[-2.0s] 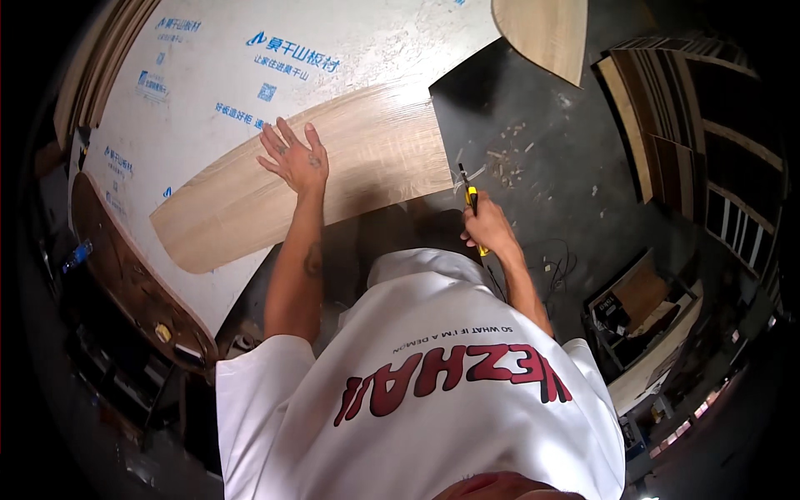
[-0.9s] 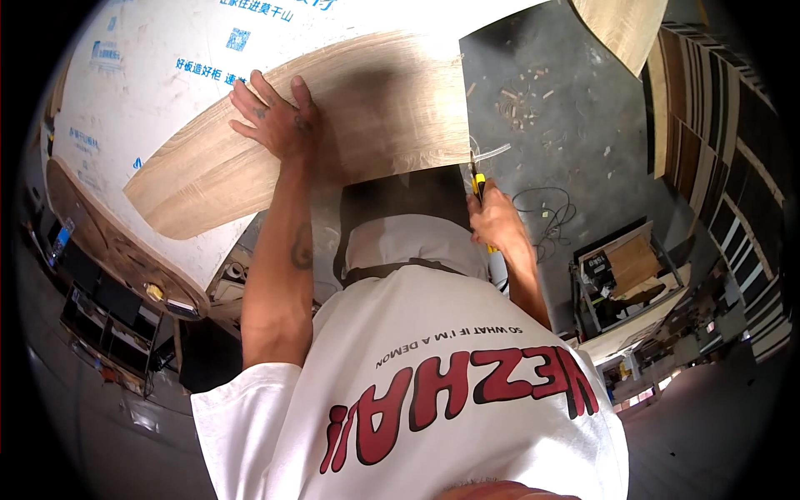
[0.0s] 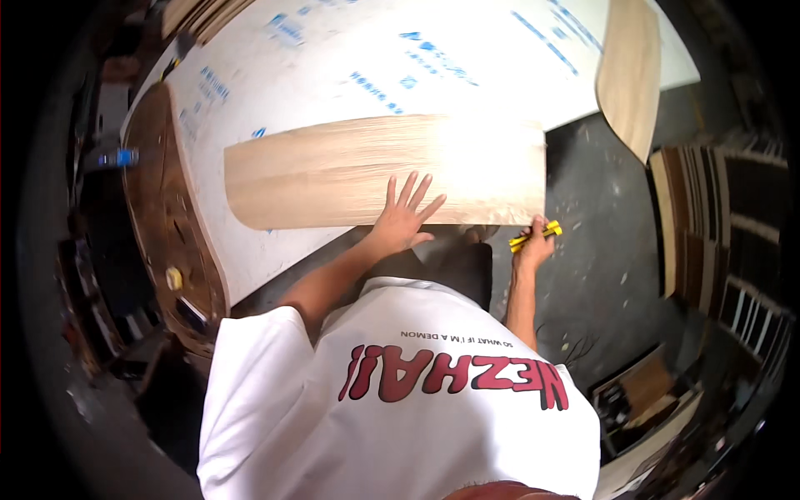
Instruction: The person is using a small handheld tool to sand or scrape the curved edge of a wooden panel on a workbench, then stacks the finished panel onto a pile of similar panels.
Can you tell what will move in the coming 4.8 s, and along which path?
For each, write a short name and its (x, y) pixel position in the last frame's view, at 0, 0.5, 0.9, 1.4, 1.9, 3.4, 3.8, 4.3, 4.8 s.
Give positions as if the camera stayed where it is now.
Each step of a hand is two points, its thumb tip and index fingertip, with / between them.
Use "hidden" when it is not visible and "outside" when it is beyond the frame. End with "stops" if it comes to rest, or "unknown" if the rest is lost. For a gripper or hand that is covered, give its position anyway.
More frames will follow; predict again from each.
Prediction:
curved light wood panel: (394, 170) (350, 221) (400, 192) (359, 174) (343, 209) (353, 224) (351, 225) (350, 208) (359, 170)
yellow and black utility knife: (535, 235) (532, 373) (443, 361) (384, 343) (353, 337) (363, 331) (372, 300) (405, 214) (439, 135)
left hand: (426, 225)/(437, 189) (364, 245)/(371, 228) (446, 224)/(455, 207) (357, 195)/(352, 166) (357, 190)/(346, 155) (352, 186)/(337, 156) (350, 189)/(338, 160) (352, 197)/(339, 167) (354, 207)/(342, 175)
right hand: (536, 218)/(540, 217) (527, 352)/(534, 350) (451, 345)/(448, 351) (382, 333)/(380, 330) (348, 349)/(360, 341) (359, 340)/(366, 334) (370, 310)/(378, 304) (400, 225)/(413, 215) (434, 143)/(450, 134)

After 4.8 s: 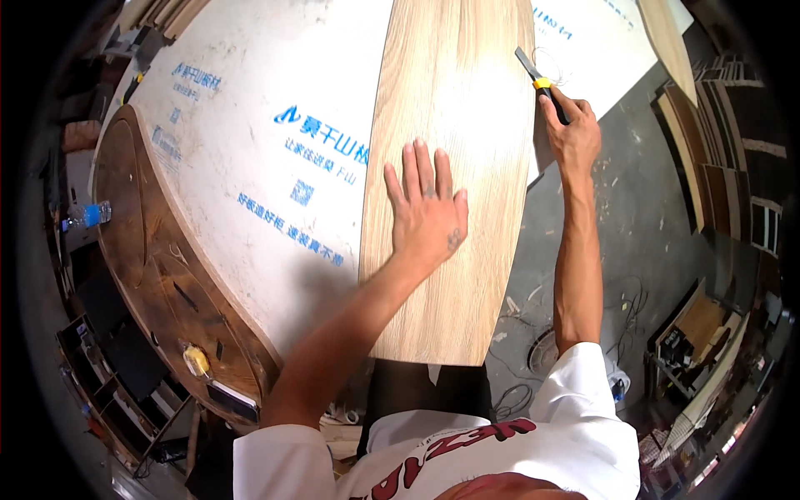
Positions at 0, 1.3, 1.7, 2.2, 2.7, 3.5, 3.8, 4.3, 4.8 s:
curved light wood panel: (450, 144) (441, 86) (466, 58) (465, 47) (460, 28) (455, 17) (455, 18) (458, 44) (543, 119)
yellow and black utility knife: (544, 89) (547, 40) (544, 34) (543, 29) (537, 6) outside outside (597, 37) (561, 244)
left hand: (462, 194)/(436, 151) (432, 159)/(397, 119) outside outside outside (453, 7)/outside (452, 5)/outside (447, 5)/outside (599, 80)/(599, 58)
right hand: (543, 99)/(554, 88) (558, 51)/(560, 41) (546, 49)/(552, 35) (546, 42)/(551, 27) (545, 17)/(543, 3) outside outside (579, 41)/(583, 51) (560, 217)/(550, 209)

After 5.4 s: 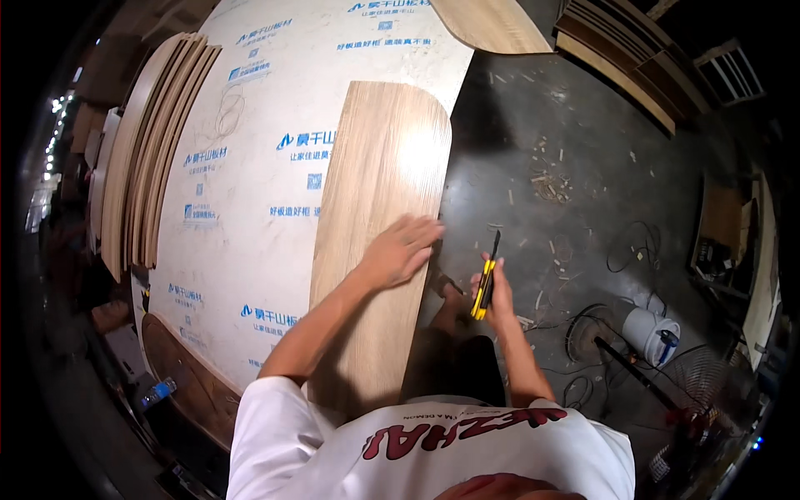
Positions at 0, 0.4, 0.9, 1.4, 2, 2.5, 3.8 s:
curved light wood panel: (379, 237) (375, 256) (370, 276) (366, 303) (365, 294) (369, 262) (363, 286)
yellow and black utility knife: (486, 278) (478, 179) (473, 126) (445, 255) (464, 222) (479, 196) (478, 447)
left hand: (419, 246)/(424, 221) (344, 289)/(316, 270) (350, 288)/(319, 269) (352, 283)/(321, 262) (348, 277)/(318, 257) (347, 287)/(319, 268) (419, 358)/(406, 333)
right hand: (491, 261)/(479, 255) (471, 159)/(470, 143) (467, 123)/(456, 111) (448, 255)/(432, 240) (416, 437)/(409, 429) (478, 197)/(472, 180) (495, 437)/(504, 428)

